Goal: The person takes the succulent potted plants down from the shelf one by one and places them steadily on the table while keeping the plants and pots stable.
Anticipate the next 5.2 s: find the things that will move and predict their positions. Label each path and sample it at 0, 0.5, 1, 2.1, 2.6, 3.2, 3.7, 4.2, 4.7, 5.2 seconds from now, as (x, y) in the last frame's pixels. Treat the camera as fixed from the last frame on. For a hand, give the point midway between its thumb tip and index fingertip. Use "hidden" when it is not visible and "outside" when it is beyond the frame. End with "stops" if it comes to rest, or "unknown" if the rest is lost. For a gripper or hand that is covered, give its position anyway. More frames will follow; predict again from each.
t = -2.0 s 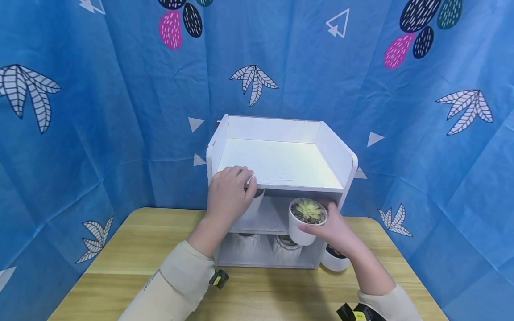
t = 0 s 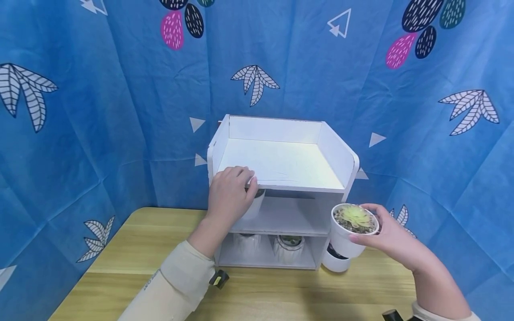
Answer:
yellow-green succulent in round white pot: (352, 230) (368, 229) (373, 227) (376, 232) (374, 236) (370, 241) (368, 244) (367, 247) (367, 250) (367, 252)
right hand: (355, 220) (370, 219) (376, 218) (381, 224) (380, 230) (372, 237) (371, 239) (368, 243) (369, 246) (369, 248)

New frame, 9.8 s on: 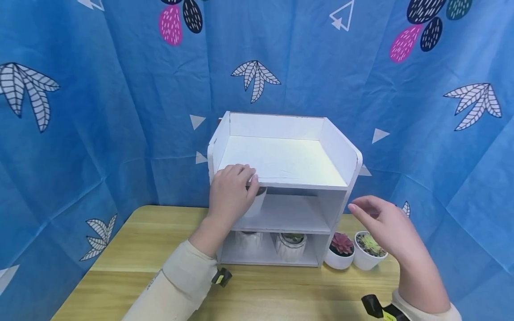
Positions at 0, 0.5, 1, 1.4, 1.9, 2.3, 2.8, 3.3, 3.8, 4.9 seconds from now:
left hand: (252, 173) (252, 173) (252, 173) (253, 173) (253, 174) (253, 173) (253, 174) (253, 174) (253, 176) (253, 191)
right hand: (347, 205) (333, 193) (322, 182) (314, 174) (305, 172) (302, 173) stops

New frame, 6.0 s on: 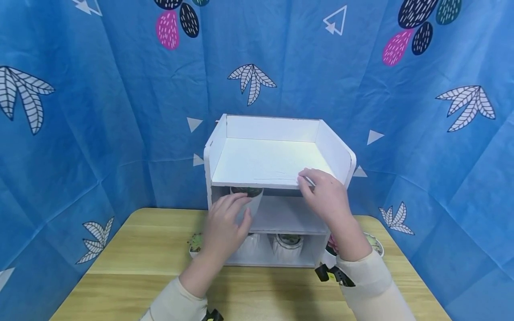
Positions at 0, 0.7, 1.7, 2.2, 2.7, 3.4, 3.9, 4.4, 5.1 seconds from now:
bright green succulent in round white pot: (248, 201) (248, 201) (248, 199) (247, 200) (247, 200) (248, 200) (248, 202) (246, 208) (240, 218)
left hand: (247, 204) (244, 200) (241, 193) (240, 193) (241, 190) (242, 190) (243, 195) (242, 204) (235, 216)

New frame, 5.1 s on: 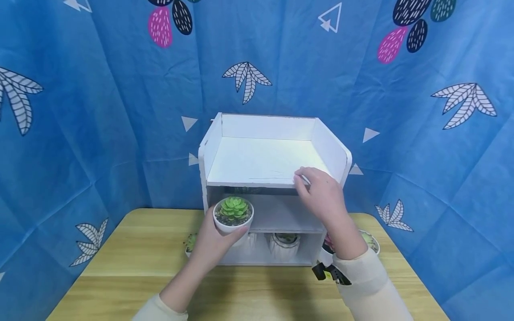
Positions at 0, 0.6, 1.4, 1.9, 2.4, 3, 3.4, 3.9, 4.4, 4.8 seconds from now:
bright green succulent in round white pot: (234, 218) (224, 223) (194, 226) (175, 225) (169, 228) (163, 230) (161, 235) (163, 239) (166, 239) (167, 239)
left hand: (230, 216) (221, 221) (189, 222) (170, 221) (163, 224) (158, 228) (156, 233) (158, 236) (161, 236) (162, 237)

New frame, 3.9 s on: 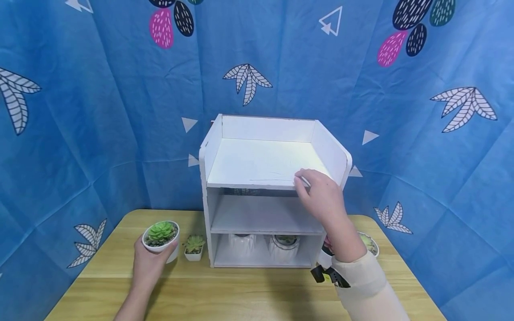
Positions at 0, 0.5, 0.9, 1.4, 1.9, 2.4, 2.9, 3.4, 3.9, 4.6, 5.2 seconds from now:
left hand: (158, 237) (160, 237) (161, 239) (161, 240) (159, 240) (163, 240) (162, 242) (155, 241) (155, 233) (165, 216) (177, 203)

